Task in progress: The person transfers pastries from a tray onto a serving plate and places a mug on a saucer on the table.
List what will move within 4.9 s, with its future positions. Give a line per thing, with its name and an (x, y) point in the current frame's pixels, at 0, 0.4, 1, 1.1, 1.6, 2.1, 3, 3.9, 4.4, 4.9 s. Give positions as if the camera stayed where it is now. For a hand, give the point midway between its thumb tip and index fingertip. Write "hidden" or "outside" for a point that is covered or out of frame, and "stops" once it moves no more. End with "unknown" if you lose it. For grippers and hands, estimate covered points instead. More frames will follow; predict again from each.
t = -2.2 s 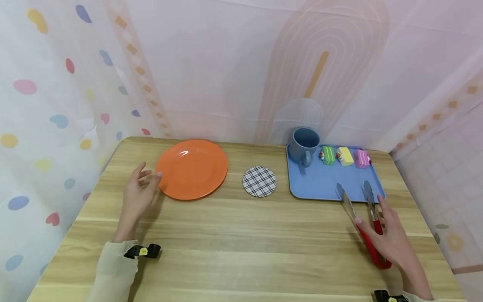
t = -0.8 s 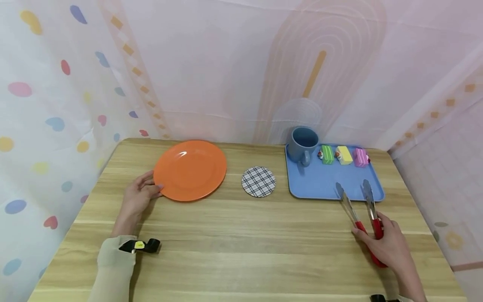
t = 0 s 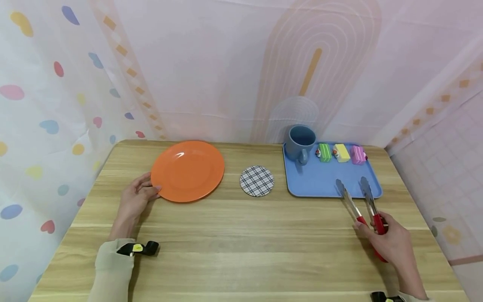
red-handled metal tongs: (368, 217) (370, 212) (372, 204) (372, 202) (372, 197) (373, 194) (375, 187) (374, 182) (374, 181) (371, 179)
right hand: (353, 219) (358, 214) (361, 205) (360, 204) (360, 198) (361, 196) (364, 190) (363, 184) (362, 183) (359, 183)

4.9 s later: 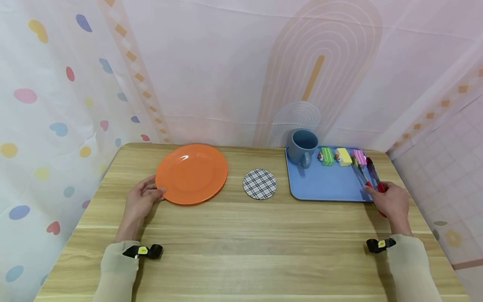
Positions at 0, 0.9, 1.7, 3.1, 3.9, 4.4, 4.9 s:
red-handled metal tongs: (373, 182) (373, 182) (374, 183) (374, 181) (365, 177) (358, 175) (353, 175)
pink cake slice: (360, 157) (360, 157) (360, 157) (359, 153) (349, 149) (341, 146) (337, 145)
right hand: (361, 186) (362, 186) (363, 187) (363, 185) (353, 181) (346, 179) (343, 178)

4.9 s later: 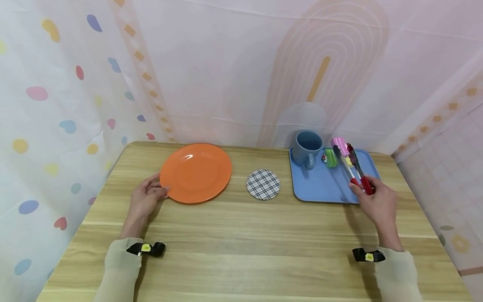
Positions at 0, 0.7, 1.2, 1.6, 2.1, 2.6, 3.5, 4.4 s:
red-handled metal tongs: (358, 177) (354, 175) (350, 174) (346, 174) (340, 174) (335, 173) (323, 173) (309, 174)
pink cake slice: (341, 146) (337, 143) (331, 142) (326, 142) (320, 142) (315, 142) (301, 143) (286, 146)
right hand: (347, 180) (343, 178) (338, 177) (333, 177) (329, 177) (324, 176) (311, 176) (298, 178)

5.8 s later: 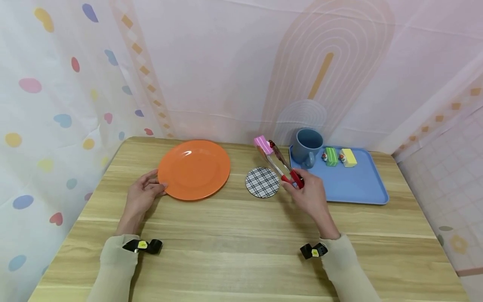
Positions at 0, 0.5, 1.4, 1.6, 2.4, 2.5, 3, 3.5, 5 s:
red-handled metal tongs: (287, 171) (278, 171) (261, 172) (258, 171) (247, 172) (245, 172) (239, 171) (236, 169) (235, 168)
pink cake slice: (263, 145) (253, 145) (236, 150) (233, 150) (222, 153) (220, 152) (214, 153) stops
right hand: (275, 176) (265, 175) (249, 176) (246, 176) (235, 177) (234, 177) (228, 177) (223, 174) (222, 175)

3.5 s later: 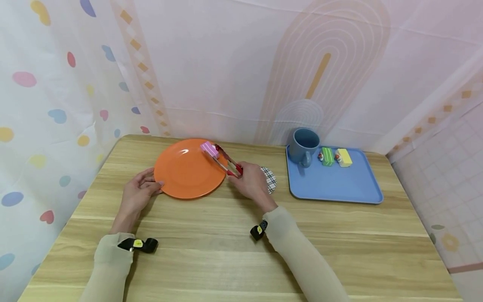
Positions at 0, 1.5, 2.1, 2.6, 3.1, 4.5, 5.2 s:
red-handled metal tongs: (233, 168) (232, 167) (233, 166) (230, 168) (230, 171) (239, 175) (243, 177)
right hand: (220, 173) (220, 174) (221, 170) (218, 175) (217, 176) (227, 182) (231, 179)

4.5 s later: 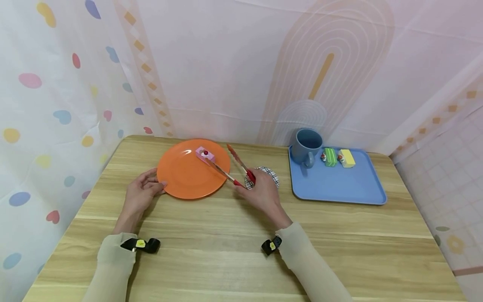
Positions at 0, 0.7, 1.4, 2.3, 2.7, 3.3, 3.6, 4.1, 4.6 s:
red-handled metal tongs: (241, 175) (246, 177) (255, 175) (280, 170) (294, 166) (308, 162) (317, 162) (326, 162) (337, 162)
right hand: (230, 182) (234, 179) (242, 178) (267, 172) (281, 166) (294, 163) (302, 163) (313, 161) (324, 162)

